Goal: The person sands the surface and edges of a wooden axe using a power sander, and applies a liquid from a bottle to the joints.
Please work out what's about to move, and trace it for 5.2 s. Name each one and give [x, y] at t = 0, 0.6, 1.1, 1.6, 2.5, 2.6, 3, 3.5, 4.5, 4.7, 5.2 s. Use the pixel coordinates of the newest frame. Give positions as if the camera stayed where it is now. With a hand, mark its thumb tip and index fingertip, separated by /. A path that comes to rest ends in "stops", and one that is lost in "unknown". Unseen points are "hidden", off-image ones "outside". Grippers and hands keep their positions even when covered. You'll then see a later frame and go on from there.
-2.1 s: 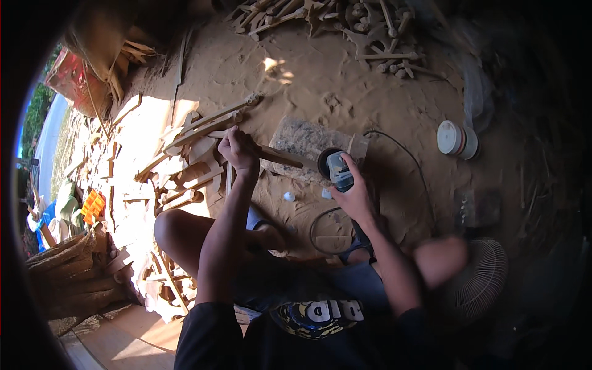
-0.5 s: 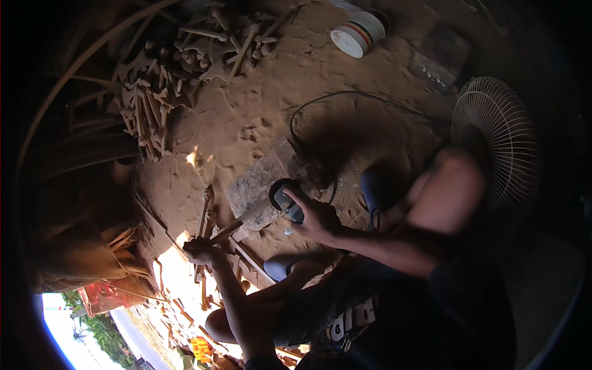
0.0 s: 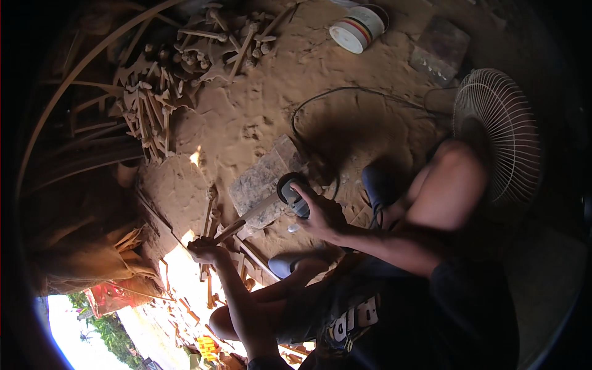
wooden axe: [231, 229] [233, 227] [273, 212] [246, 223] [266, 211] [268, 207] [225, 223] [277, 209] [287, 205] [285, 205] [282, 207]
teal corded power sander: [302, 203] [294, 210] [313, 165] [320, 150] [320, 151] [322, 149] [324, 145] [309, 173] [323, 198] [320, 192] [323, 204]
left hand: [187, 243]/[199, 246] [190, 241]/[201, 243] [270, 228]/[281, 215] [248, 220]/[255, 215] [278, 224]/[261, 214] [276, 226]/[260, 217] [230, 237]/[247, 239] [292, 222]/[287, 218] [298, 232]/[288, 210] [299, 235]/[289, 209] [296, 240]/[285, 213]
right hand: [300, 219]/[294, 185] [297, 229]/[290, 193] [294, 142]/[315, 103] [296, 118]/[323, 75] [292, 123]/[321, 72] [293, 123]/[321, 71] [295, 121]/[322, 69] [301, 183]/[293, 136] [323, 210]/[309, 181] [323, 205]/[306, 176] [327, 214]/[309, 186]

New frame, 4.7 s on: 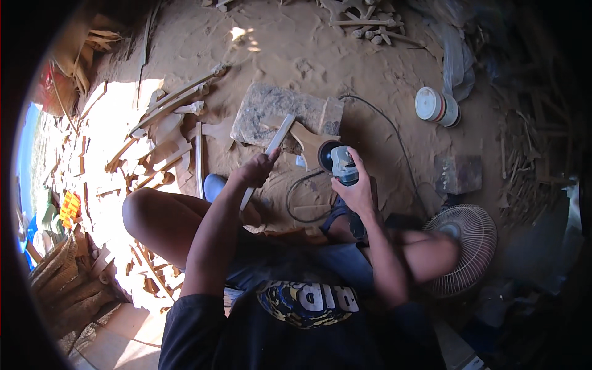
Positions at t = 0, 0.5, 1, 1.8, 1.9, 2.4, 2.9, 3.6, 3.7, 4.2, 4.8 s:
wooden axe: [275, 144] [270, 143] [270, 140] [277, 143] [278, 144] [278, 145] [278, 144] [276, 143] [278, 144] [279, 130] [284, 152]
teal corded power sander: [345, 170] [334, 179] [332, 176] [356, 184] [351, 191] [349, 179] [356, 175] [354, 173] [360, 171] [386, 158] [335, 166]
left hand: [259, 177]/[275, 150] [252, 179]/[268, 150] [251, 175]/[266, 147] [255, 182]/[271, 155] [257, 174]/[274, 154] [259, 176]/[275, 156] [260, 179]/[274, 154] [257, 179]/[272, 154] [260, 182]/[273, 155] [285, 150]/[280, 156] [290, 171]/[288, 181]
right hand: [335, 180]/[349, 150] [328, 188]/[339, 157] [327, 187]/[338, 156] [353, 163]/[375, 151] [346, 174]/[371, 161] [342, 160]/[367, 146] [350, 159]/[370, 146] [349, 153]/[372, 144] [357, 153]/[380, 143] [387, 141]/[412, 124] [329, 178]/[338, 144]

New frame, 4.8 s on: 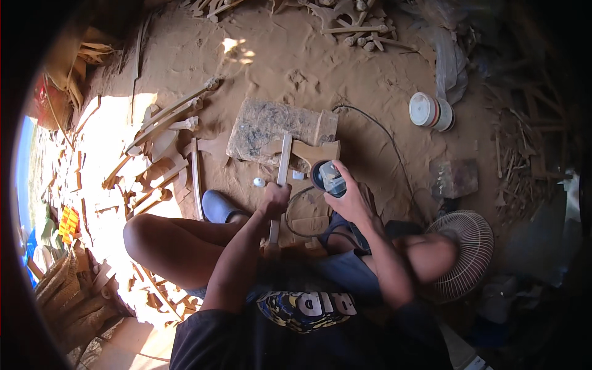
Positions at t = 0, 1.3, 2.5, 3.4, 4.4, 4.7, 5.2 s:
wooden axe: [283, 166] [284, 167] [287, 165] [295, 161] [301, 169] stops
teal corded power sander: [334, 182] [341, 170] [346, 154] [362, 162] [319, 162] [340, 165] [322, 157]
left hand: [289, 185]/[288, 196] [290, 187]/[288, 197] [289, 187]/[288, 198] [307, 182]/[304, 188] [310, 190]/[311, 200] stops
right hand: [329, 193]/[337, 160] [335, 182]/[343, 150] [335, 157]/[346, 128] [350, 153]/[371, 126] [312, 166]/[322, 136] [331, 163]/[345, 135] [313, 161]/[324, 130]

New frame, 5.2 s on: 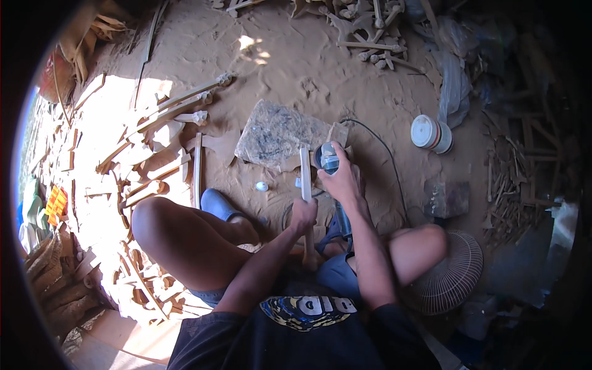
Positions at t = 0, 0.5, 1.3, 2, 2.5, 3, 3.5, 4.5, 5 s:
wooden axe: [305, 177] [306, 177] [305, 176] [300, 158] [254, 142] [267, 150] [269, 152] stops
teal corded power sander: [332, 169] [327, 162] [348, 170] [376, 190] [370, 182] [350, 181] [344, 179] [331, 183] [325, 183]
left hand: [314, 199]/[313, 208] [314, 200]/[313, 210] [315, 198]/[313, 206] [308, 180]/[306, 173] [254, 160]/[247, 163] [268, 164]/[259, 164] stops
right hand: [323, 172]/[336, 143] [319, 165]/[332, 137] [339, 173]/[354, 147] [372, 176]/[397, 163] [388, 160]/[375, 154] [339, 177]/[360, 151] [333, 179]/[348, 152] [317, 169]/[339, 142] [311, 170]/[330, 141]

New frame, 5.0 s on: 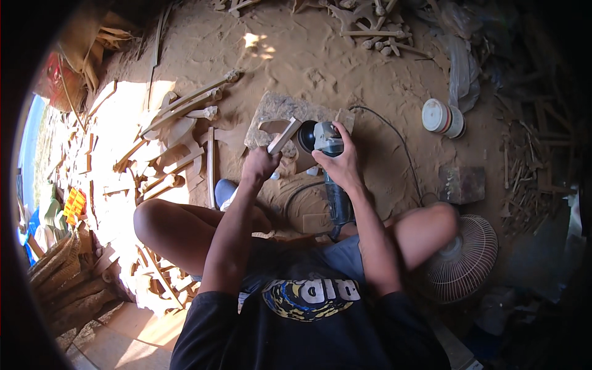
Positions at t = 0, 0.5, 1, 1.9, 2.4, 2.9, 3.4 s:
wooden axe: [279, 142] [279, 141] [277, 141] [278, 139] [277, 120] [275, 156] [280, 155]
teal corded power sander: [330, 165] [334, 170] [337, 160] [338, 154] [373, 151] [336, 167] [328, 174]
left hand: [280, 153]/[269, 156] [279, 154]/[268, 156] [279, 153]/[268, 156] [278, 152]/[269, 155] [279, 122]/[280, 134] [277, 171]/[282, 181] [283, 173]/[286, 181]
right hand: [315, 152]/[333, 124] [321, 156]/[339, 132] [327, 163]/[343, 135] [332, 161]/[348, 130] [361, 150]/[386, 126] [332, 177]/[341, 145] [324, 185]/[331, 151]

